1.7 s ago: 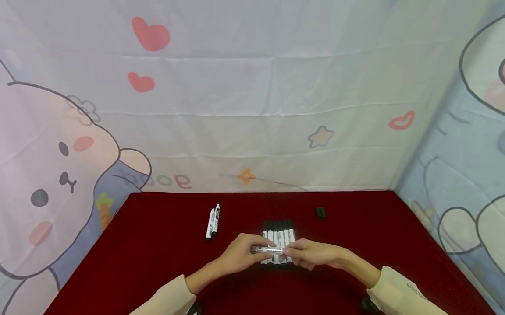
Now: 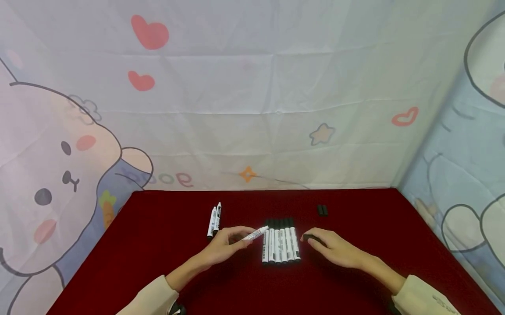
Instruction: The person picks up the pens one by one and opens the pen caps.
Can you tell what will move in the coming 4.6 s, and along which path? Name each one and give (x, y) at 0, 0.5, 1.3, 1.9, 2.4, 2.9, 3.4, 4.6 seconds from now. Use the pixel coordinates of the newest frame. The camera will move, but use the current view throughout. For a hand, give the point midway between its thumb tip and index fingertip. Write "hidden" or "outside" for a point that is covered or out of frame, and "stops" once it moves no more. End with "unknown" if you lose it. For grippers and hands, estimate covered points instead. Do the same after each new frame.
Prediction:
white marker pen: (251, 236) (246, 242) (240, 235) (223, 221) (211, 217) (206, 217) stops
black pen cap: (308, 237) (306, 248) (304, 252) stops
left hand: (253, 232) (249, 235) (241, 228) (224, 213) (214, 207) (210, 209) (210, 213) (209, 209)
right hand: (299, 234) (298, 244) (297, 247) (299, 249) stops

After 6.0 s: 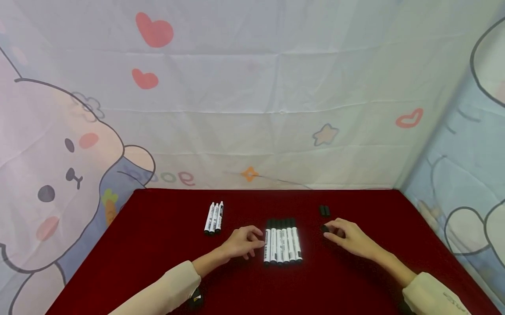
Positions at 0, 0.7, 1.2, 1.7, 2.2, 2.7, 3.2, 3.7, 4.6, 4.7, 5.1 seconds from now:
black pen cap: (326, 229) (336, 206) (336, 207) (332, 209) stops
white marker pen: (267, 246) (267, 246) (266, 247) (262, 250) (259, 252) (253, 249) (251, 235) (268, 241) (273, 245) (273, 246) (271, 249)
black pen cap: (268, 224) (268, 224) (268, 226) (267, 227) (267, 230) (265, 231) (270, 222) (292, 234) (295, 249) stops
left hand: (261, 235) (265, 237) (264, 240) (259, 243) (257, 244) (253, 243) (249, 229) (263, 235) (266, 236) (268, 238) (277, 246)
right hand: (318, 228) (327, 204) (329, 205) (327, 205) (327, 205) (325, 211) (315, 220) (297, 225) (288, 247) stops

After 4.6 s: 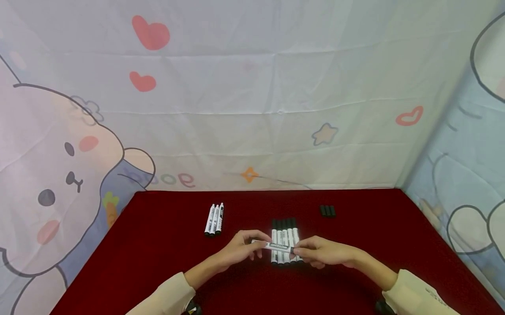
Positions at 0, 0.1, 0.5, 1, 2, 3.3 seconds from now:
left hand: (267, 237) (269, 239) (278, 247) stops

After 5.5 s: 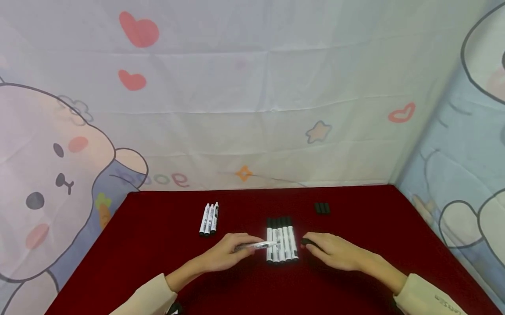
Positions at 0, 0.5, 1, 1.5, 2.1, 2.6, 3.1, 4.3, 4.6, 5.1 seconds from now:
white marker pen: (256, 245) (254, 251) (248, 250) (244, 248) (240, 246) (227, 240) (206, 235) (192, 223) (194, 223) (197, 224)
black pen cap: (307, 242) (301, 251) (305, 251) (310, 251) (311, 250) (315, 247) (314, 248) stops
left hand: (257, 240) (257, 244) (251, 240) (247, 236) (241, 230) (230, 223) (213, 216) (200, 211) stops
right hand: (298, 238) (297, 247) (299, 247) (302, 249) (304, 247) (307, 245) (306, 245) stops

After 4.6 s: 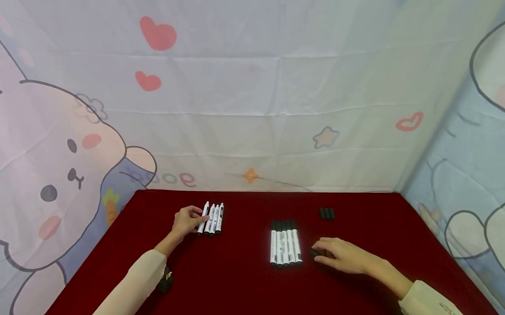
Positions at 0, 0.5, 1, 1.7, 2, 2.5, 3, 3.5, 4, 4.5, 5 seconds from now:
black pen cap: (315, 253) (314, 253) (317, 252) (319, 249) (322, 242) (326, 230) (332, 215) (339, 206) (337, 210) stops
white marker pen: (273, 248) (273, 248) (273, 248) (273, 248) (273, 248) (273, 248) (273, 248) (273, 248) (274, 248) (268, 251) (257, 250)
left hand: (207, 212) (208, 213) (208, 209) (225, 210) (234, 215) (250, 229) (263, 237) (271, 239) (273, 241) (266, 246) (254, 242)
right hand: (307, 250) (307, 250) (309, 250) (312, 245) (315, 239) (319, 228) (324, 215) (331, 204) (331, 207) (334, 207) (335, 209)

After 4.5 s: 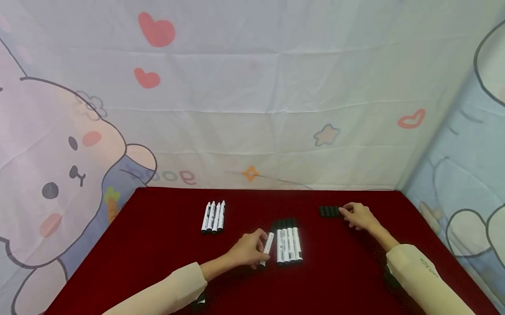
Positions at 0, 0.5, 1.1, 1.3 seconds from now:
white marker pen: (267, 249) (256, 248) (254, 226) (261, 229)
black pen cap: (273, 227) (271, 231) (275, 220) (285, 226)
left hand: (265, 243) (253, 240) (249, 220) (254, 222)
right hand: (334, 206) (335, 208) (315, 214) (307, 217)

